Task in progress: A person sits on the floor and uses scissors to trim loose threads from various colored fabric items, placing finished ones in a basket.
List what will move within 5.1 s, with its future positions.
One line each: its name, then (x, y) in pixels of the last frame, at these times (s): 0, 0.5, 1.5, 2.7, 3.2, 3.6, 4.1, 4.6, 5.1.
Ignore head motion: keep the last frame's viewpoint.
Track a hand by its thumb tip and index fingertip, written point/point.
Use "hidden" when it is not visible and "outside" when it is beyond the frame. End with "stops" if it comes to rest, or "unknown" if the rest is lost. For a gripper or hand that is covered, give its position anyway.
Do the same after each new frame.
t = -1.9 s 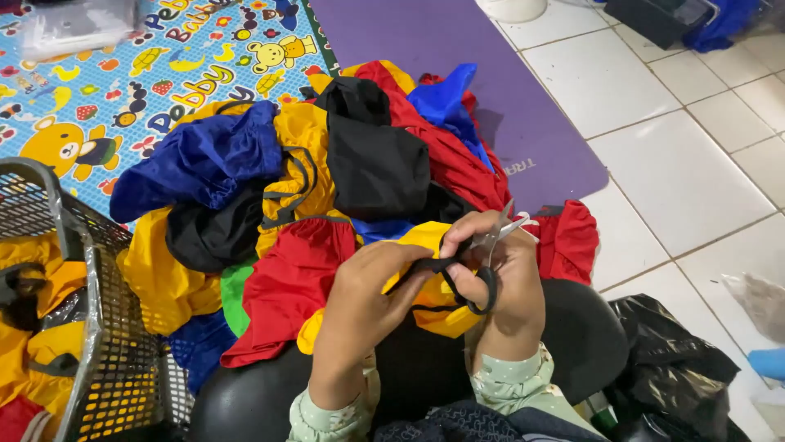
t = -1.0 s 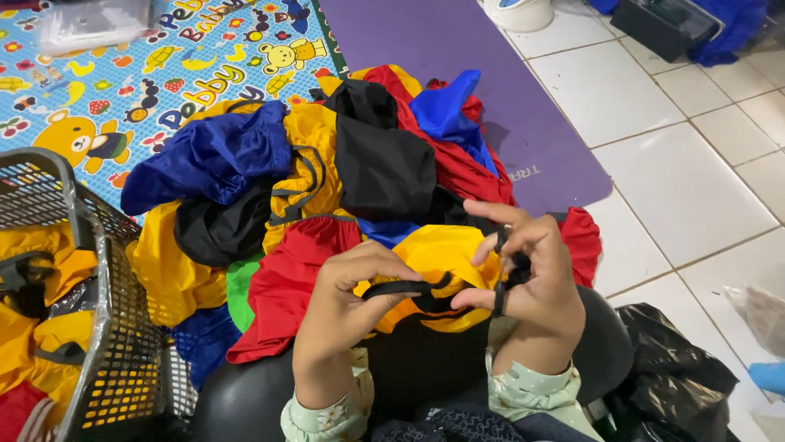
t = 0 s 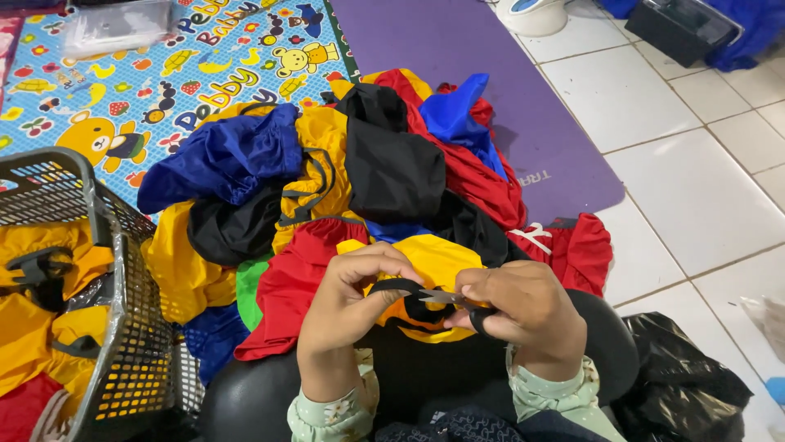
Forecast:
black-handled scissors: (454, 298) (452, 295) (452, 290) (466, 292) (462, 299) (463, 296) (458, 293) (466, 288) (456, 297)
right hand: (456, 319)/(462, 296) (454, 314)/(459, 293) (450, 306)/(459, 289) (449, 319)/(476, 287) (450, 319)/(469, 294) (456, 317)/(471, 293) (445, 311)/(463, 291) (435, 314)/(470, 285) (446, 319)/(468, 296)

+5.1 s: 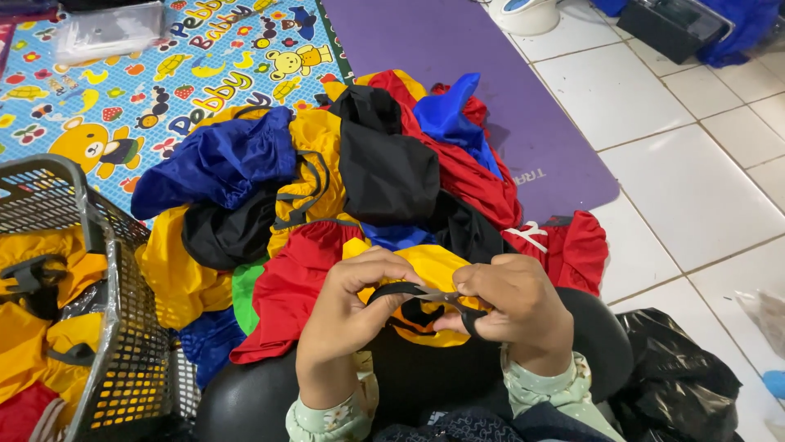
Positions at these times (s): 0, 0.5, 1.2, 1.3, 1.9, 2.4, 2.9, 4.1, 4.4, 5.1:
black-handled scissors: (449, 297) (449, 295) (447, 294) (446, 294) (452, 294) (451, 295) (447, 292) (483, 272) (452, 284) (474, 321)
yellow fabric cover with black trim: (420, 287) (417, 275) (408, 264) (409, 263) (414, 269) (404, 262) (405, 261) (471, 321) (439, 335) (375, 271)
left hand: (415, 290)/(425, 284) (396, 268)/(412, 266) (406, 269)/(409, 269) (405, 268)/(408, 266) (411, 272)/(410, 273) (422, 279)/(412, 275) (410, 271)/(407, 270) (469, 291)/(470, 282) (395, 286)/(415, 318) (358, 304)/(386, 271)
right hand: (439, 319)/(460, 296) (427, 333)/(463, 294) (420, 325)/(459, 298) (421, 321)/(458, 296) (419, 345)/(461, 296) (421, 331)/(460, 297) (423, 319)/(456, 295) (456, 303)/(455, 249) (425, 306)/(429, 259) (425, 332)/(474, 299)

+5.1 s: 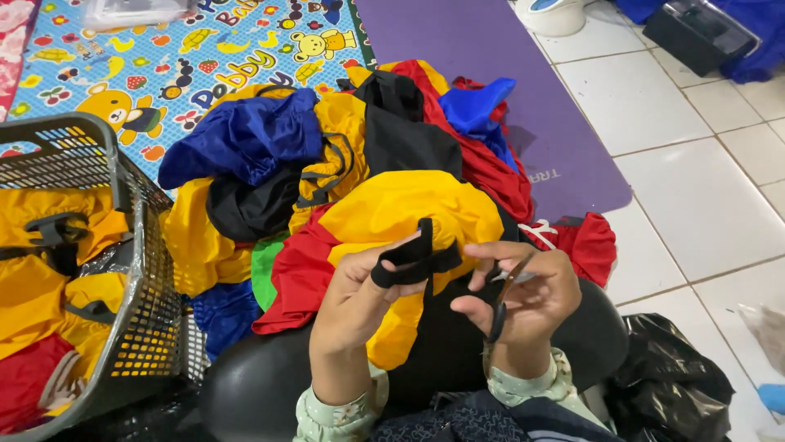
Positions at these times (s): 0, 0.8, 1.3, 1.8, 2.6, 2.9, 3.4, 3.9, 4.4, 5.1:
black-handled scissors: (505, 290) (487, 276) (451, 272) (451, 262) (447, 261) (444, 262) (445, 264) (450, 272) (443, 267) (446, 263)
yellow fabric cover with black trim: (407, 239) (403, 228) (394, 226) (383, 226) (389, 232) (388, 231) (384, 230) (395, 233) (379, 227) (382, 230)
left hand: (390, 269)/(417, 241) (414, 246)/(400, 253) (396, 246)/(373, 235) (408, 256)/(386, 226) (422, 262)/(406, 227) (418, 263)/(400, 230) (420, 263)/(391, 228) (406, 250)/(366, 229) (409, 248)/(369, 231) (420, 248)/(385, 227)
right hand: (456, 298)/(506, 269) (445, 284)/(490, 256) (432, 283)/(457, 267) (442, 262)/(460, 259) (446, 266)/(454, 256) (461, 274)/(448, 253) (445, 270)/(448, 257) (411, 314)/(459, 274) (416, 291)/(457, 270) (423, 278)/(460, 269)

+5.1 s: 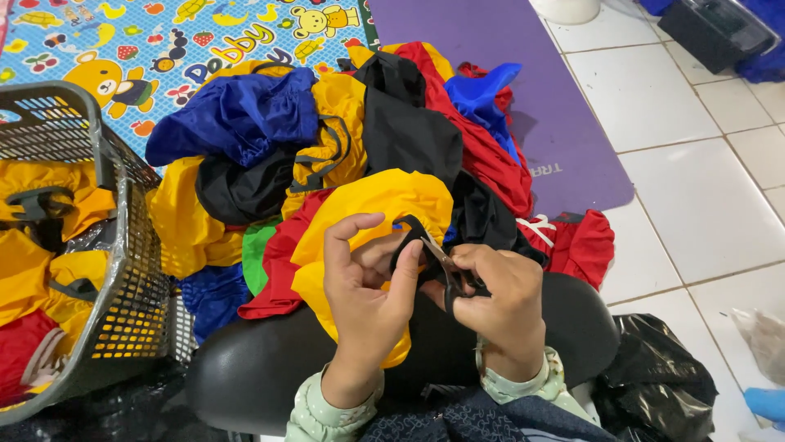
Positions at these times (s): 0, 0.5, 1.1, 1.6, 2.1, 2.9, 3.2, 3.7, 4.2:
black-handled scissors: (445, 263) (450, 260) (450, 258) (448, 263) (469, 256) (465, 237) (497, 273) (446, 273) (518, 207)
yellow fabric cover with black trim: (380, 226) (390, 224) (401, 225) (403, 228) (415, 233) (411, 269) (389, 264) (403, 247) (395, 228)
left hand: (419, 247)/(383, 224) (414, 246)/(376, 216) (427, 259)/(401, 237) (420, 260)/(403, 232) (420, 256)/(396, 232) (404, 285)/(385, 251) (328, 212)/(325, 204) (437, 274)/(451, 280) (356, 220)/(367, 226)
right hand: (421, 277)/(460, 270) (442, 266)/(454, 258) (415, 287)/(462, 259) (422, 285)/(464, 274) (433, 282)/(472, 256) (446, 253)/(448, 232) (480, 300)/(480, 270) (419, 289)/(415, 273) (505, 209)/(515, 183)

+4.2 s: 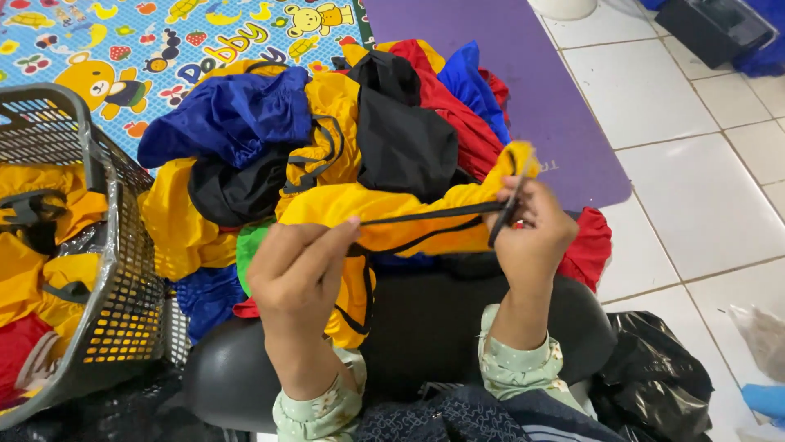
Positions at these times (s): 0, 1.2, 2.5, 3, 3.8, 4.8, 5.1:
black-handled scissors: (512, 203) (487, 274) (507, 265) (525, 261) (486, 268) (455, 253) (452, 252)
yellow fabric cover with black trim: (386, 226) (363, 257) (373, 253) (366, 250) (345, 251) (341, 251) (337, 252)
left hand: (345, 218)/(357, 225) (427, 267)/(427, 269) (394, 243)/(388, 192) (372, 252)/(372, 284) (415, 242)/(415, 235) (419, 247)/(416, 230) (419, 248)/(415, 231)
right hand: (499, 206)/(508, 178) (451, 273)/(462, 255) (463, 275)/(479, 261) (485, 266)/(498, 255) (437, 304)/(478, 242) (481, 262)/(456, 242) (443, 259)/(453, 242)

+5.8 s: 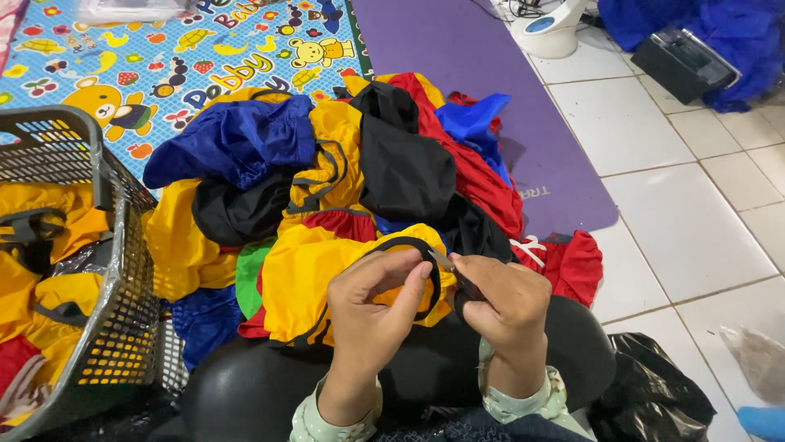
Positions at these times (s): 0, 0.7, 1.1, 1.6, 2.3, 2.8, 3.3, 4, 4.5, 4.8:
black-handled scissors: (454, 270) (455, 272) (457, 274) (457, 271) (489, 289) (490, 249) (504, 243) (482, 256) (450, 274) (444, 262)
yellow fabric cover with black trim: (346, 273) (350, 274) (352, 273) (354, 272) (361, 274) (373, 271) (385, 274) (363, 274) (338, 272) (353, 270)
left hand: (430, 269)/(427, 253) (429, 264)/(429, 257) (428, 266)/(426, 255) (430, 266)/(428, 255) (430, 266)/(426, 254) (410, 300)/(413, 284) unknown
right hand: (478, 280)/(456, 261) (439, 289)/(458, 266) (428, 306)/(460, 268) (487, 284)/(462, 263) (460, 339)/(478, 276) (456, 262)/(467, 253) (498, 270)/(497, 263) (463, 271)/(468, 268) (410, 270)/(442, 265) (414, 282)/(431, 266)

